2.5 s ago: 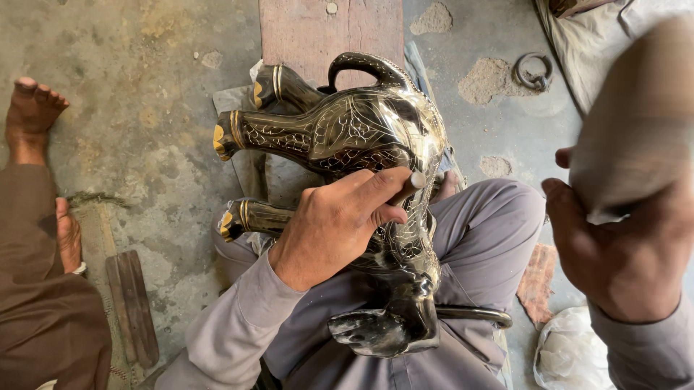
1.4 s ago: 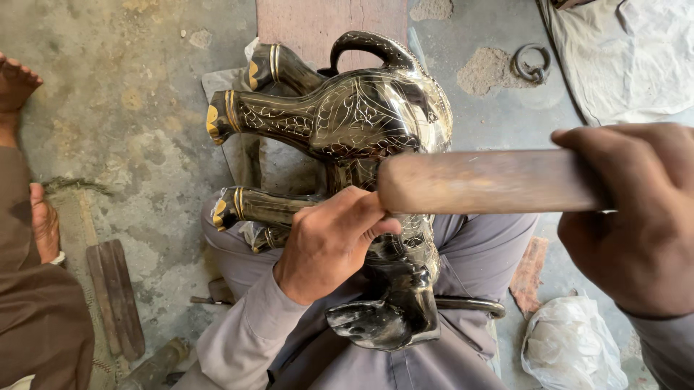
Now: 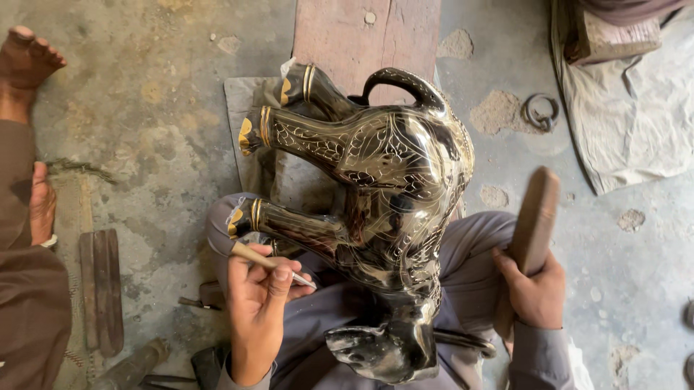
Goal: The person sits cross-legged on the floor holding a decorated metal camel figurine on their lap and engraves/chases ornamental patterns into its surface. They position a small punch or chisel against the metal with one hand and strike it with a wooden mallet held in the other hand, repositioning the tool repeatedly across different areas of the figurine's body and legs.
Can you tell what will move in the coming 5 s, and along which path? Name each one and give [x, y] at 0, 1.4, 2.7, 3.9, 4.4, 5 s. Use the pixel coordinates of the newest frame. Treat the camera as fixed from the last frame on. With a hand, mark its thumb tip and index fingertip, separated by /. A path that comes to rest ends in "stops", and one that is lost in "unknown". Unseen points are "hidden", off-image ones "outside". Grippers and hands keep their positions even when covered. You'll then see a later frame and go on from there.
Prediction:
flat wooden mallet: [528, 247] [645, 268] [571, 263] [510, 244] [690, 196] [561, 260]
small metal chisel: [271, 264] [507, 193] [485, 222] [490, 179] [498, 188] [521, 224]
left hand: [284, 268]/[272, 250] [490, 230]/[528, 176] [456, 210]/[486, 213] [495, 216]/[498, 167] [501, 215]/[513, 178] [483, 222]/[513, 212]
right hand: [497, 254]/[511, 251] [553, 286]/[585, 257] [508, 272]/[542, 261] [523, 272]/[537, 240] [632, 234]/[667, 204] [547, 277]/[573, 265]

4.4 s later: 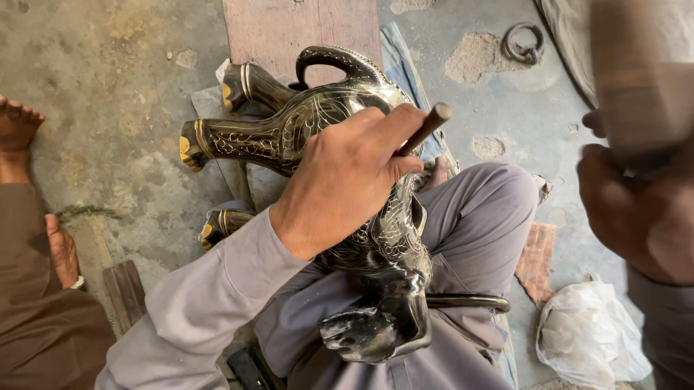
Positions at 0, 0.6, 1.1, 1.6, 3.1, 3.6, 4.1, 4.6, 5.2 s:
flat wooden mallet: [634, 92] [532, 194] [469, 196] [602, 87] [533, 200] [471, 186] [494, 97] [451, 24] [577, 74]
small metal chisel: [421, 133] [459, 166] [411, 133] [401, 139] [438, 165] [402, 133] [387, 124] [332, 118] [396, 123]
left hand: [432, 161]/[431, 119] [421, 172]/[449, 155] [416, 172]/[419, 119] [401, 159]/[408, 131] [406, 169]/[424, 156] [398, 164]/[403, 122] [382, 148]/[387, 115] [360, 141]/[332, 132] [389, 149]/[389, 128]
right hand: [584, 149]/[610, 107] [521, 215]/[544, 196] [492, 223]/[500, 193] [564, 142]/[569, 112] [495, 218]/[523, 208] [489, 211]/[497, 180] [523, 132]/[532, 96] [529, 74]/[499, 16] [524, 158]/[535, 126]

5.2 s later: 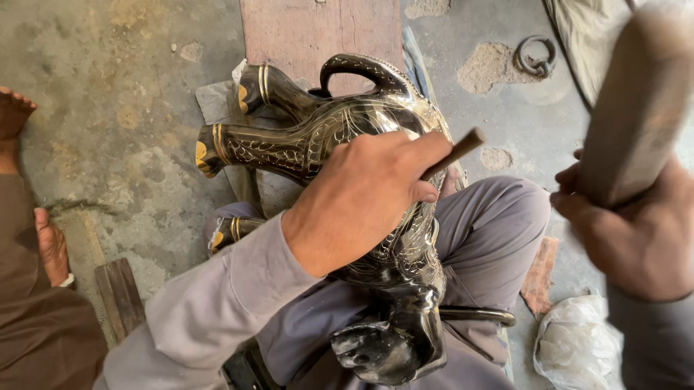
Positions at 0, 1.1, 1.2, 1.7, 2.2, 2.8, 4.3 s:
flat wooden mallet: [634, 114] [513, 207] [580, 184] [510, 109] [507, 59] [543, 172] [547, 41]
small metal chisel: [450, 157] [452, 171] [457, 173] [411, 140] [385, 136] [450, 174] [393, 134]
left hand: [440, 184]/[442, 161] [435, 200]/[461, 149] [430, 196]/[450, 161] [414, 181]/[400, 144] [401, 170]/[376, 143] [422, 193]/[437, 165] [400, 178]/[387, 137]
right hand: [569, 193]/[583, 162] [521, 219]/[532, 194] [519, 219]/[542, 193] [553, 137]/[556, 101] [578, 103]/[560, 49] [548, 201]/[567, 178] [542, 126]/[550, 79]

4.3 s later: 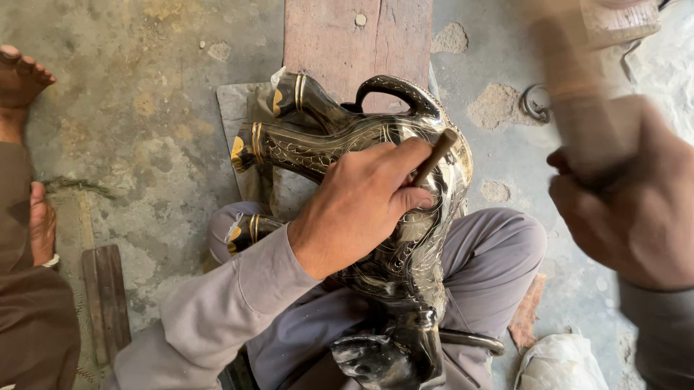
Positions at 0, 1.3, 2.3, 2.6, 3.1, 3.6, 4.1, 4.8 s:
flat wooden mallet: [580, 97] [507, 130] [570, 200] [664, 136] [460, 79] [394, 72] [530, 103] [667, 139]
small metal chisel: [433, 159] [382, 181] [474, 183] [458, 172] [369, 162] [341, 172] [396, 151] [455, 165]
left hand: [433, 200]/[427, 161] [413, 191]/[383, 176] [447, 212]/[491, 166] [442, 191]/[473, 155] [398, 179]/[375, 169] [373, 175]/[354, 175] [410, 177]/[396, 141] [424, 168]/[442, 154]
right hand: [567, 169]/[579, 130] [607, 148]/[550, 86] [569, 242]/[593, 194] [606, 187]/[629, 143] [570, 91]/[517, 34] [506, 69]/[432, 19] [640, 115]/[594, 55] [595, 180]/[609, 162]

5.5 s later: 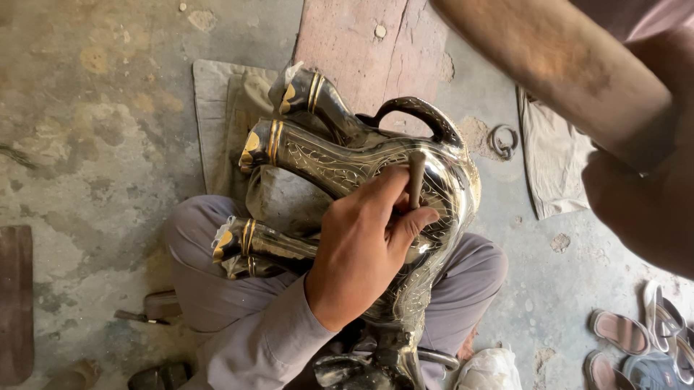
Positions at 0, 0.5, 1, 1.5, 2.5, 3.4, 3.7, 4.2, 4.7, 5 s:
flat wooden mallet: [564, 70] [493, 117] [493, 94] [563, 186] [521, 142] [434, 57] [491, 146] [584, 160] [562, 237] [551, 273]
small metal chisel: [415, 182] [372, 203] [397, 186] [457, 188] [435, 179] [366, 192] [395, 189] [445, 195] [381, 227] [428, 276]
left hand: [440, 210]/[415, 195] [408, 208]/[384, 215] [427, 207]/[404, 201] [455, 224]/[447, 191] [438, 211]/[425, 186] [402, 200]/[376, 208] [416, 204]/[395, 193] [436, 217]/[444, 185] [411, 256]/[394, 224] [432, 310]/[429, 264]
right hand: [605, 150]/[573, 80] [572, 128]/[537, 95] [603, 149]/[563, 98] [613, 230]/[604, 183] [600, 163]/[574, 115] [542, 118]/[498, 83] [589, 156]/[541, 110] [593, 190]/[589, 154] [583, 266]/[594, 229] [584, 282]/[580, 254]

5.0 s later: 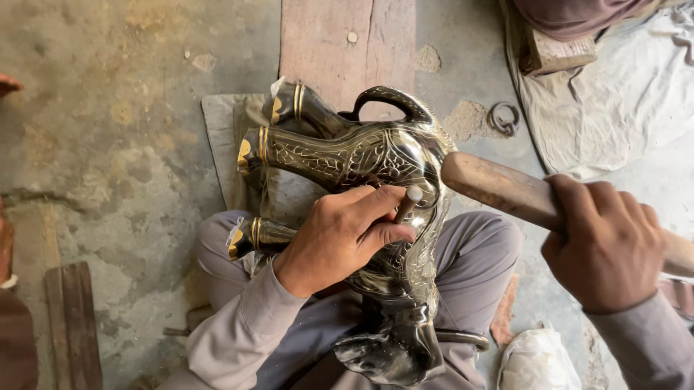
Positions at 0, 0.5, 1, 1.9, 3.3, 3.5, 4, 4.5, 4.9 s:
flat wooden mallet: [537, 203] [531, 179] [589, 212] [511, 271] [473, 272] [489, 257] [447, 176] [397, 206] [397, 204]
small metal chisel: [406, 208] [407, 213] [411, 223] [446, 248] [94, 333] [173, 341] [230, 327] [322, 305] [448, 275]
small dark sharpening stone: [200, 317] [200, 317] [200, 317] [200, 317] [200, 317] [200, 317] [190, 313] [393, 253] [422, 253]
left hand: [413, 237]/[405, 197] [421, 247]/[406, 212] [417, 250]/[417, 213] [416, 254]/[448, 239] [127, 322]/[109, 323] [181, 336]/[161, 323] [202, 319]/[176, 294] [405, 297]/[445, 267] [424, 259]/[467, 220]
right hand: [568, 204]/[559, 178] [584, 217]/[576, 175] [596, 261]/[619, 216] [518, 294]/[528, 269] [455, 302]/[485, 274] [455, 288]/[497, 257] [421, 258]/[483, 204] [411, 292]/[466, 246] [416, 286]/[481, 259]

